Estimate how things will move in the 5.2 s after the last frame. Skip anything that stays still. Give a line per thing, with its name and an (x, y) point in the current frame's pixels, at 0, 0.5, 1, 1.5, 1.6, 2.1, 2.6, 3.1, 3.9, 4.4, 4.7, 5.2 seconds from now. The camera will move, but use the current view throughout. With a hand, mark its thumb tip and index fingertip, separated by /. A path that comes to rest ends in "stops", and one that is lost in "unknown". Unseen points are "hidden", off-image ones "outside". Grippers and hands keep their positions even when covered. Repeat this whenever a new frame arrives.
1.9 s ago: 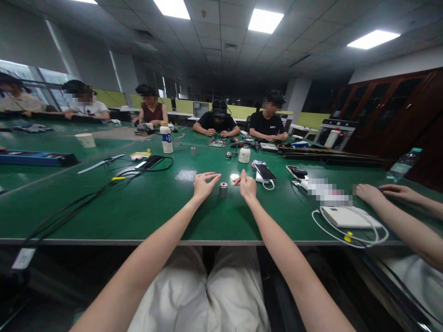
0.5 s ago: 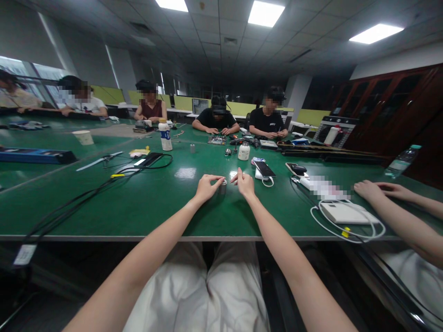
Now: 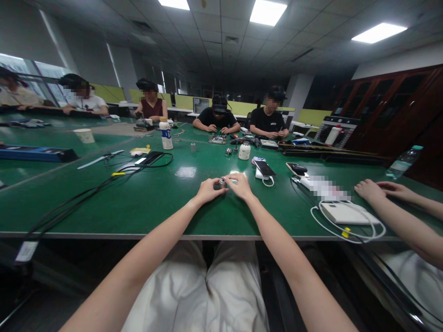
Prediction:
left hand: (227, 190)/(225, 183) (228, 190)/(225, 183) (227, 191)/(224, 182) (227, 191)/(224, 182) (227, 191)/(224, 182) (227, 186)/(224, 177) (215, 174)/(215, 174) (215, 174)/(215, 174) (227, 188)/(224, 181) stops
right hand: (224, 178)/(222, 179) (230, 183)/(231, 183) (233, 188)/(234, 186) (226, 177)/(224, 176) (224, 178)/(223, 177) (234, 170)/(228, 178) (232, 171)/(227, 178) (233, 170)/(228, 178) (231, 168)/(224, 172) (222, 178)/(225, 171) (229, 175)/(231, 168) (235, 192)/(233, 183)

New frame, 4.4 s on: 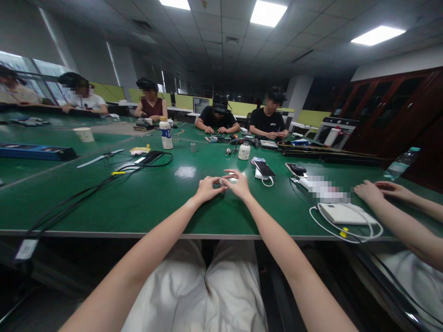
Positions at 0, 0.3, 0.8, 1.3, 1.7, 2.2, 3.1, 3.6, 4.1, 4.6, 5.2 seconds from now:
right hand: (222, 178)/(225, 171) (229, 175)/(231, 168) (235, 192)/(233, 182) (225, 178)/(224, 173) (224, 177)/(224, 172) (223, 177)/(225, 172) (232, 169)/(234, 170) (225, 176)/(229, 171) (230, 192)/(235, 189) (225, 176)/(229, 178) (226, 175)/(228, 173)

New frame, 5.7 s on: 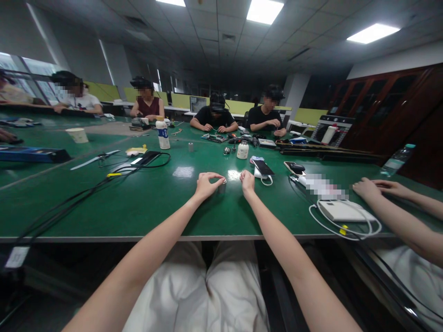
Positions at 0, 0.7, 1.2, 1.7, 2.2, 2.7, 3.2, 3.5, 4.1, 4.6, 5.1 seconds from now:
right hand: (233, 170)/(234, 167) (232, 174)/(233, 173) (220, 191)/(222, 186) (218, 190)/(222, 188) (219, 191)/(223, 188) (220, 191)/(224, 189) (229, 190)/(225, 183) (232, 184)/(221, 177) (224, 180)/(223, 179) (223, 180)/(224, 179) (238, 193)/(237, 191)

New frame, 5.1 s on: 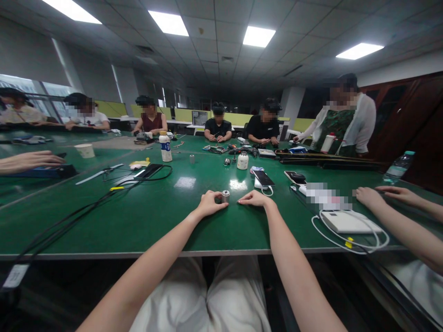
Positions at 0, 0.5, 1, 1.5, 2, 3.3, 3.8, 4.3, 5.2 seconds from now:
right hand: (239, 204)/(238, 203) (233, 189)/(232, 188) (226, 190)/(224, 191) (225, 190)/(225, 185) (237, 206)/(245, 200) (230, 181)/(237, 186) (228, 186)/(234, 187) (225, 187)/(232, 187) (226, 188)/(234, 192)

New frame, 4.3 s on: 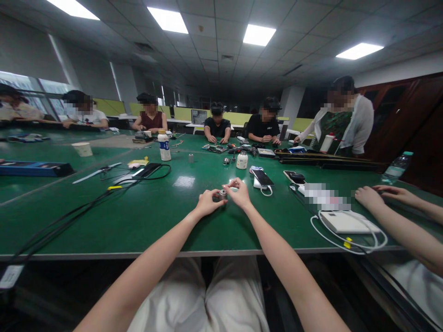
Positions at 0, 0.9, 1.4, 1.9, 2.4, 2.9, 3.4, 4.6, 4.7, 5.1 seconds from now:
right hand: (224, 186)/(231, 186) (225, 188)/(233, 191) (222, 186)/(230, 189) (241, 184)/(236, 187) (243, 184)/(240, 190) (240, 184)/(234, 190) (230, 182)/(226, 189) (230, 198)/(230, 197) (229, 191)/(228, 189) (224, 190)/(222, 188)

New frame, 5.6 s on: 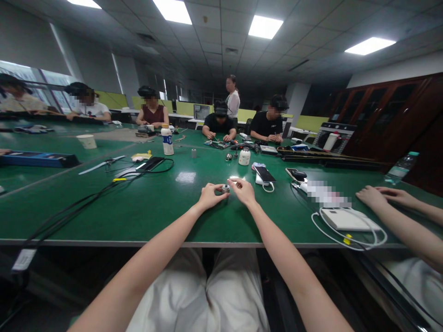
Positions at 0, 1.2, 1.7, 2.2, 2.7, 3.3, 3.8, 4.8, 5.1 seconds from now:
right hand: (229, 181)/(228, 183) (229, 183)/(227, 181) (232, 178)/(230, 186) (230, 181)/(233, 179) (230, 191)/(240, 191) (225, 181)/(232, 187) (227, 182)/(231, 182) (219, 197)/(220, 189) (219, 197)/(221, 192)

